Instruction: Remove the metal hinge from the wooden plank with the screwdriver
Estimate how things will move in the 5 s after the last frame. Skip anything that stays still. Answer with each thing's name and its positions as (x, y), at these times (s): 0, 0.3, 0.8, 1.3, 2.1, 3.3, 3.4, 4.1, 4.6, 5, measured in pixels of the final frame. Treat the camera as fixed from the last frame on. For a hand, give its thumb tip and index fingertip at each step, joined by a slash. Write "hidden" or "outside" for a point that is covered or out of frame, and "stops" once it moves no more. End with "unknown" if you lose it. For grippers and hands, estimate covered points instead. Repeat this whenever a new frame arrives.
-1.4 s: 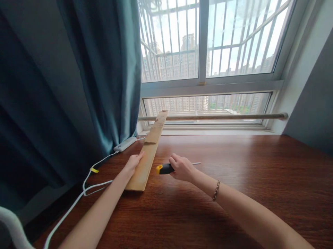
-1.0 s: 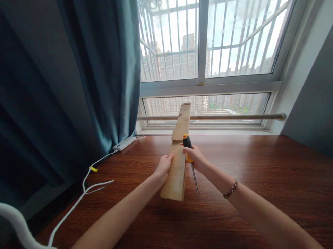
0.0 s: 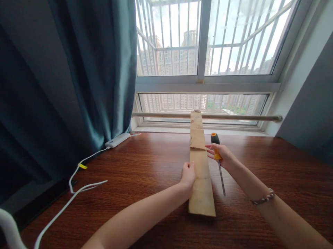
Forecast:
black and yellow screwdriver: (217, 156) (212, 151) (207, 126) (203, 126) (204, 127) (202, 128) (202, 128) (201, 128) (215, 137) (211, 153)
left hand: (193, 160)/(194, 166) (200, 159)/(187, 148) (186, 143)/(184, 142) stops
right hand: (208, 149)/(207, 147) (203, 144)/(202, 141) (210, 118)/(206, 124) (202, 129)/(203, 126) (200, 127)/(204, 128) (201, 125)/(204, 130) (200, 126)/(203, 128) (201, 125)/(205, 131) (213, 135)/(217, 138) (208, 152)/(213, 153)

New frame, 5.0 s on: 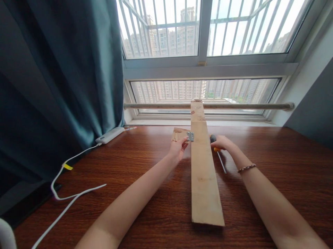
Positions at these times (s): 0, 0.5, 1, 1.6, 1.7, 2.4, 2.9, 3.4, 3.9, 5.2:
black and yellow screwdriver: (216, 149) (215, 149) (212, 158) (212, 158) (212, 158) (212, 158) (212, 158) (212, 158) (212, 158) (230, 118)
right hand: (211, 146)/(216, 147) (209, 146)/(217, 149) (189, 134)/(190, 133) (189, 132)/(190, 133) (189, 132)/(190, 133) (194, 125)/(194, 127) (189, 140)/(189, 138) (188, 138)/(188, 137) (206, 124)/(208, 126) (229, 117)/(229, 121)

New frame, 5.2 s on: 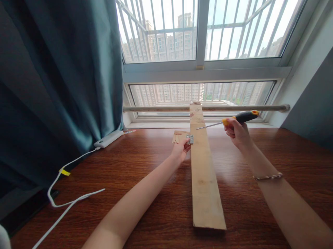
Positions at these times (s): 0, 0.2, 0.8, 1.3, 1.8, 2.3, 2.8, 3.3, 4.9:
black and yellow screwdriver: (229, 121) (222, 123) (217, 126) (216, 126) (217, 127) (215, 127) (214, 128) hidden (217, 149)
right hand: (227, 119)/(228, 123) (219, 122)/(219, 126) (212, 126)/(211, 125) (212, 123)/(215, 129) (214, 124)/(215, 129) (212, 125)/(215, 130) (210, 132)/(208, 128) unknown

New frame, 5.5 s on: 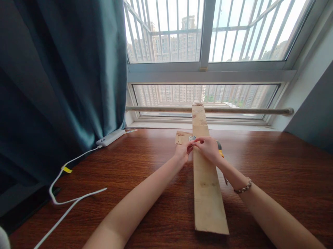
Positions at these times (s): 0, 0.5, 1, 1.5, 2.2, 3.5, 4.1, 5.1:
right hand: (194, 142)/(194, 142) (194, 143)/(195, 144) (195, 143)/(194, 143) (194, 143)/(194, 142) (194, 144)/(194, 143) (193, 142)/(194, 143) (195, 139)/(196, 139) (203, 131)/(200, 133)

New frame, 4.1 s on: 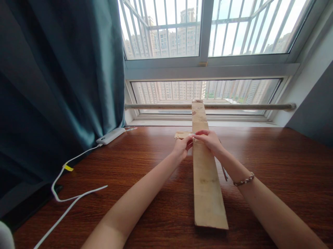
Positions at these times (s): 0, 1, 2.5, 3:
small wooden block: (182, 136) (183, 134) (179, 128) (167, 151)
metal hinge: (191, 136) (192, 136) (189, 134) (178, 159)
left hand: (195, 136)/(193, 134) (195, 139)/(193, 134) (191, 132)/(187, 128) (182, 157)/(178, 154)
right hand: (194, 136)/(195, 136) (202, 128)/(200, 130) (190, 128)/(192, 131) (180, 156)/(180, 161)

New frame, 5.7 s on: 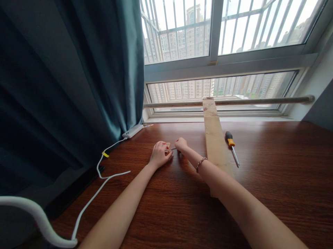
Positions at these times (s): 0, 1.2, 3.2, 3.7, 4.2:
long wooden plank: (215, 144) (215, 144) hidden (141, 133) (147, 128)
left hand: (172, 152)/(170, 150) (174, 152)/(176, 145) unknown

